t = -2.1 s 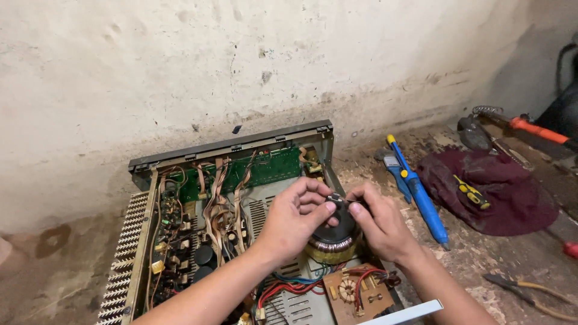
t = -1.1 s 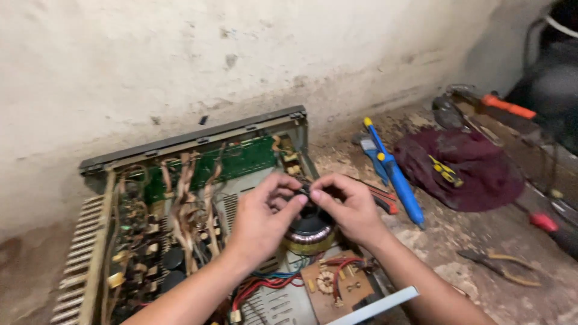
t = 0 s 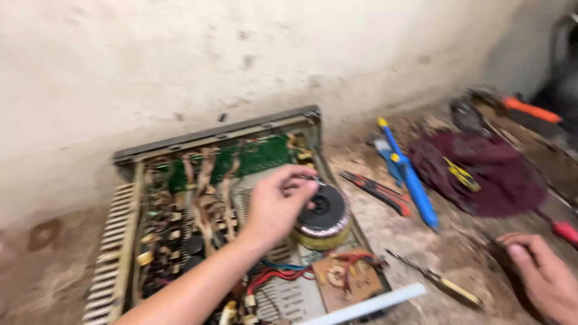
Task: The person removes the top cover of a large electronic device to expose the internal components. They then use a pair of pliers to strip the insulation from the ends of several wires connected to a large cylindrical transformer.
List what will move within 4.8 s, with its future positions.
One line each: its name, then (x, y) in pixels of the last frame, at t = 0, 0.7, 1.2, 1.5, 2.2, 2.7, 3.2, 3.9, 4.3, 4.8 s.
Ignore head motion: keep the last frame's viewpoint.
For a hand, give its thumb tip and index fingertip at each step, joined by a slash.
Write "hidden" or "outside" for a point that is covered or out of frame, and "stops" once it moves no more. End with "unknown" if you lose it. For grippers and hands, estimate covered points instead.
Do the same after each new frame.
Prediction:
yellow-handled pliers: (506, 253) (332, 194) (340, 200) (340, 201) (335, 203) (342, 200) (352, 194) (339, 189) (341, 196) (342, 199)
right hand: (513, 247)/(505, 243) (351, 202)/(346, 209) (350, 209)/(337, 209) (348, 209)/(338, 208) (347, 213)/(341, 208) (345, 213)/(343, 203) (358, 205)/(348, 205) (349, 205)/(344, 195) (347, 205)/(338, 193) (346, 207)/(339, 193)

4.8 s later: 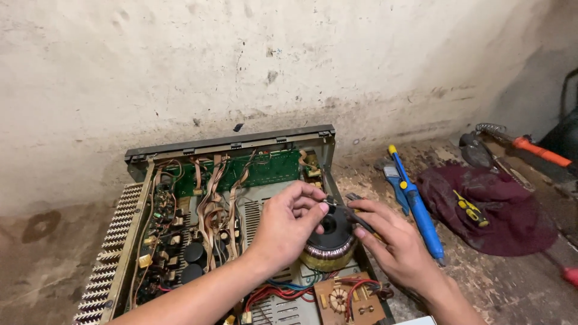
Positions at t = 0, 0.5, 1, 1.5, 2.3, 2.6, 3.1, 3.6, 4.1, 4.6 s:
small black switch with metal pins: (327, 204) (328, 202) (329, 202) (328, 202) (328, 205) (327, 203) (347, 228) (326, 207) (332, 207) (335, 205)
left hand: (327, 209)/(325, 201) (327, 208)/(326, 201) (327, 210)/(326, 201) (326, 209)/(325, 201) (326, 211)/(325, 203) (325, 210)/(327, 200) (344, 228)/(342, 222) (321, 198)/(334, 202) (328, 201)/(332, 202) (333, 210)/(337, 195)
right hand: (359, 231)/(351, 217) (362, 231)/(353, 218) (359, 232)/(349, 218) (360, 231)/(350, 219) (359, 232)/(355, 223) (361, 229)/(356, 220) (362, 228)/(358, 224) (361, 245)/(361, 242) (363, 234)/(361, 215) (354, 232)/(355, 223)

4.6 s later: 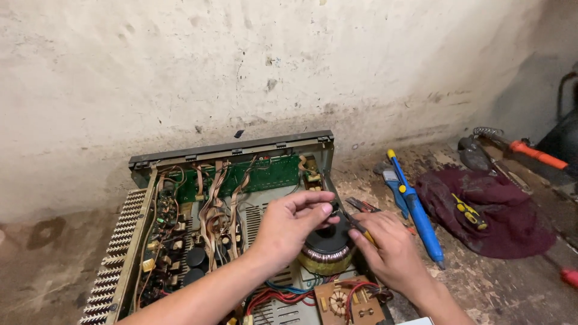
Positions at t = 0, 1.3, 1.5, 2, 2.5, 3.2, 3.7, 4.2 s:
small black switch with metal pins: (333, 209) (335, 218) (332, 209) (319, 219) (324, 227) (344, 237) stops
yellow-handled pliers: (359, 227) (361, 234) (367, 228) (380, 214) (384, 220) hidden hidden hidden
left hand: (331, 213)/(335, 198) (335, 223)/(332, 213) (329, 212)/(330, 206) (322, 222)/(320, 209) (322, 227)/(327, 217) (338, 238)/(341, 225) stops
right hand: (353, 235)/(354, 226) (356, 241)/(365, 240) (360, 233)/(365, 230) (378, 222)/(387, 224) (378, 223)/(383, 214) (343, 245)/(344, 228) (347, 243)/(348, 229) (348, 243)/(347, 228)

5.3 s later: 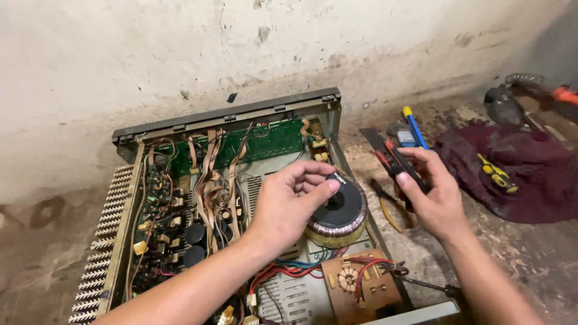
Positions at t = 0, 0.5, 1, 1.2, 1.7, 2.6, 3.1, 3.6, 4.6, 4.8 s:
small black switch with metal pins: (337, 179) (322, 168) (323, 168) (322, 168) (321, 169) (321, 170) (321, 169) (323, 172) stops
red and black utility knife: (397, 164) (376, 184) (375, 183) (375, 183) (373, 183) (380, 188) stops
left hand: (334, 185)/(331, 168) (321, 175)/(316, 160) (322, 175)/(315, 161) (321, 175)/(315, 161) (321, 176)/(315, 163) (319, 177)/(313, 165) (319, 177)/(314, 164) (321, 179)/(316, 166) stops
right hand: (397, 175)/(401, 153) (378, 193)/(374, 171) stops

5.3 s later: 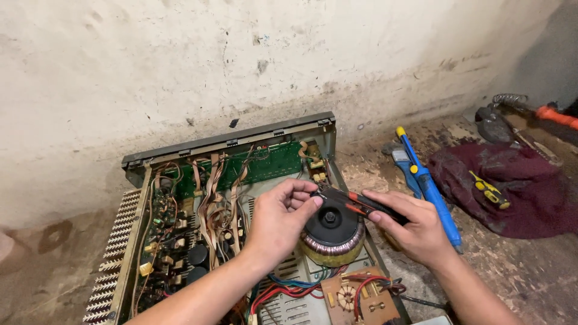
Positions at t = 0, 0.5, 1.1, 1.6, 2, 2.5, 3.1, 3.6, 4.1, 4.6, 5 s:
small black switch with metal pins: (319, 193) (320, 195) (330, 197) (339, 211) (330, 215) (346, 264) (347, 263) (346, 261) (332, 226) outside outside
red and black utility knife: (368, 205) (376, 197) (380, 187) (377, 199) (376, 197) (372, 199) (371, 199) (370, 198) (374, 200) (402, 229) (402, 229)
left hand: (316, 201)/(313, 188) (318, 202)/(315, 189) (327, 202)/(324, 189) (334, 215)/(337, 196) (328, 197)/(343, 198) (345, 249)/(362, 251) (343, 251)/(363, 250) (341, 249)/(359, 245) (328, 228)/(332, 211) outside outside
right hand: (368, 211)/(364, 193) (377, 204)/(375, 187) (380, 196)/(383, 182) (380, 213)/(382, 196) (374, 208)/(381, 192) (371, 210)/(377, 191) (368, 210)/(376, 190) (368, 211)/(376, 190) (374, 201)/(384, 196) outside outside

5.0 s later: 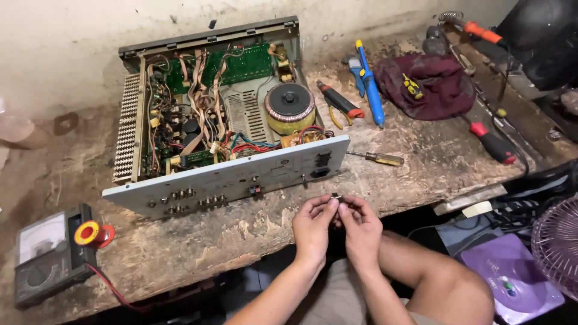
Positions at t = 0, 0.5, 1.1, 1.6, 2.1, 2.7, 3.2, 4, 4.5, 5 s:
small black switch with metal pins: (336, 198) (336, 193) (328, 189) (326, 186) (324, 181) (325, 181) (325, 179) (324, 177) (323, 173) hidden
left hand: (335, 203)/(330, 200) (331, 200)/(329, 191) (332, 194)/(334, 189) (327, 189)/(331, 187) (313, 191)/(302, 176) (318, 184)/(307, 151) (322, 185)/(308, 153) (318, 178)/(307, 153) (317, 172)/(300, 149) (320, 168)/(302, 148)
right hand: (343, 200)/(344, 192) (340, 199)/(344, 192) (334, 197)/(333, 188) (330, 188)/(331, 181) (330, 181)/(331, 179) (332, 179)/(333, 180) (333, 178)/(333, 178) (329, 181)/(331, 176) (327, 176)/(343, 170) (326, 174)/(341, 159)

